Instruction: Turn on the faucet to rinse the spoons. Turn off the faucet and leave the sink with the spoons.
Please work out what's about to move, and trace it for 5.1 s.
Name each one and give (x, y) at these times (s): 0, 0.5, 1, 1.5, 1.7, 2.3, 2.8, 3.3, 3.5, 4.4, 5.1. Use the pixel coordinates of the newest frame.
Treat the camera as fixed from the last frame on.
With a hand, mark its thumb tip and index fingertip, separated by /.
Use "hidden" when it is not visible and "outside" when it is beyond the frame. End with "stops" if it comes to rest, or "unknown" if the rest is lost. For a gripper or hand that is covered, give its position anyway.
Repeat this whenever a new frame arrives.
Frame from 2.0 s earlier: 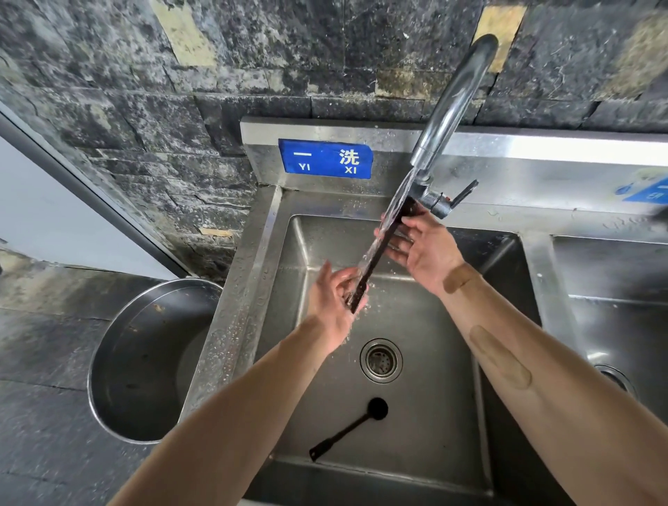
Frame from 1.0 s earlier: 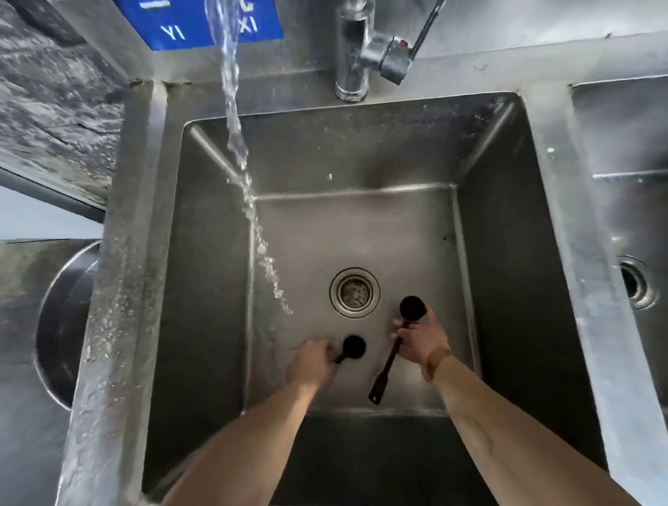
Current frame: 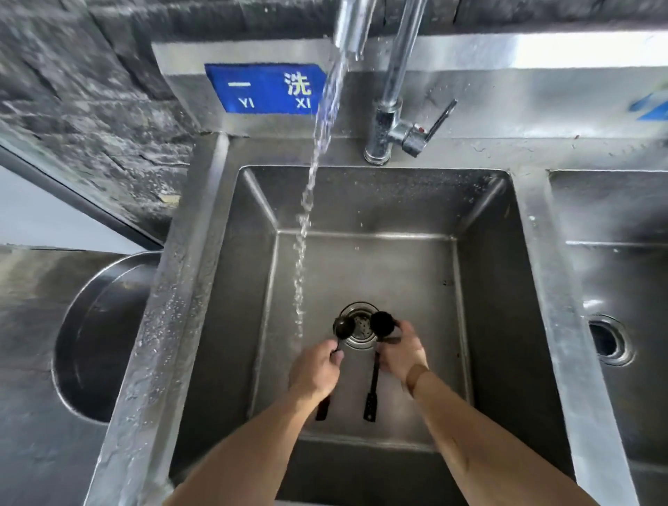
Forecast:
dark long-handled measuring spoon: (377, 364) (323, 308) (312, 316) (303, 307) (306, 300) (306, 292) (325, 294) (408, 308) (432, 313) (496, 263) (504, 266)
dark long-handled measuring spoon: (334, 365) (292, 320) (291, 314) (288, 304) (280, 304) (290, 293) (307, 296) (408, 306) (435, 302) (509, 247) (519, 250)
chrome faucet lever handle: (437, 123) (437, 123) (437, 123) (437, 123) (437, 123) (437, 123) (437, 123) (437, 123) (437, 123) (438, 119) (422, 104)
left hand: (339, 349)/(335, 354) (303, 306)/(302, 289) (309, 305)/(307, 297) (303, 289)/(308, 288) (299, 282)/(306, 283) (290, 285)/(296, 298) (324, 274)/(331, 286) (411, 288)/(415, 298) (413, 294)/(422, 286) (445, 112)/(425, 125) (436, 84)/(412, 115)
right hand: (377, 345)/(383, 319) (313, 293)/(331, 263) (304, 281)/(317, 258) (299, 291)/(314, 259) (293, 284)/(312, 252) (306, 280)/(314, 249) (323, 275)/(339, 246) (407, 296)/(420, 266) (431, 295)/(442, 271) (485, 236)/(501, 210) (497, 238)/(507, 210)

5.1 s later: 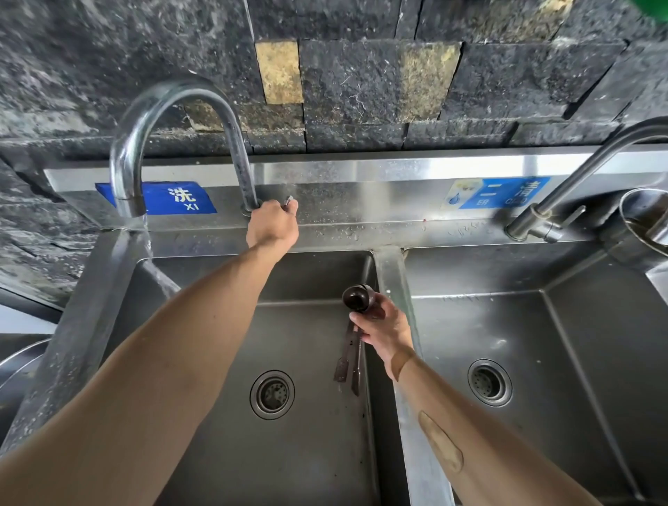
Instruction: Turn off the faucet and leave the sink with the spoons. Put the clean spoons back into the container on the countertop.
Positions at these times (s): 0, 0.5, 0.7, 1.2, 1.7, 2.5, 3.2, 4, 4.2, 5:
dark long-handled measuring spoon: (358, 340) (372, 338) (375, 335) (371, 399) outside outside hidden hidden hidden hidden
dark long-handled measuring spoon: (349, 334) (363, 332) (364, 328) (353, 391) (404, 457) outside hidden hidden hidden hidden
chrome faucet lever handle: (287, 208) (294, 219) (292, 221) (292, 221) (292, 221) hidden hidden hidden hidden hidden
left hand: (289, 197)/(280, 217) (303, 229)/(294, 235) (361, 279)/(368, 302) (365, 383)/(371, 398) (422, 471)/(430, 465) outside unknown
right hand: (350, 317)/(359, 291) (368, 310)/(378, 290) (376, 302)/(382, 288) (387, 362)/(396, 355) outside unknown

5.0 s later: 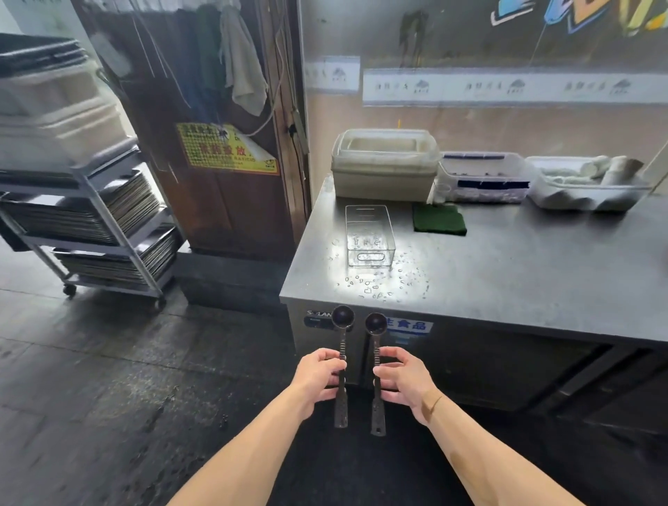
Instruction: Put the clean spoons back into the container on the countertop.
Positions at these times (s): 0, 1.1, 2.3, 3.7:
dark long-handled measuring spoon: (377, 373) (375, 249) (372, 229) (374, 239)
dark long-handled measuring spoon: (342, 366) (350, 250) (363, 226) (359, 236)
left hand: (343, 364)/(344, 359) (351, 247)/(351, 243) (362, 228)/(364, 225) (361, 229)/(360, 237)
right hand: (374, 371)/(375, 353) (375, 246)/(375, 240) (374, 227)/(371, 224) (374, 234)/(376, 235)

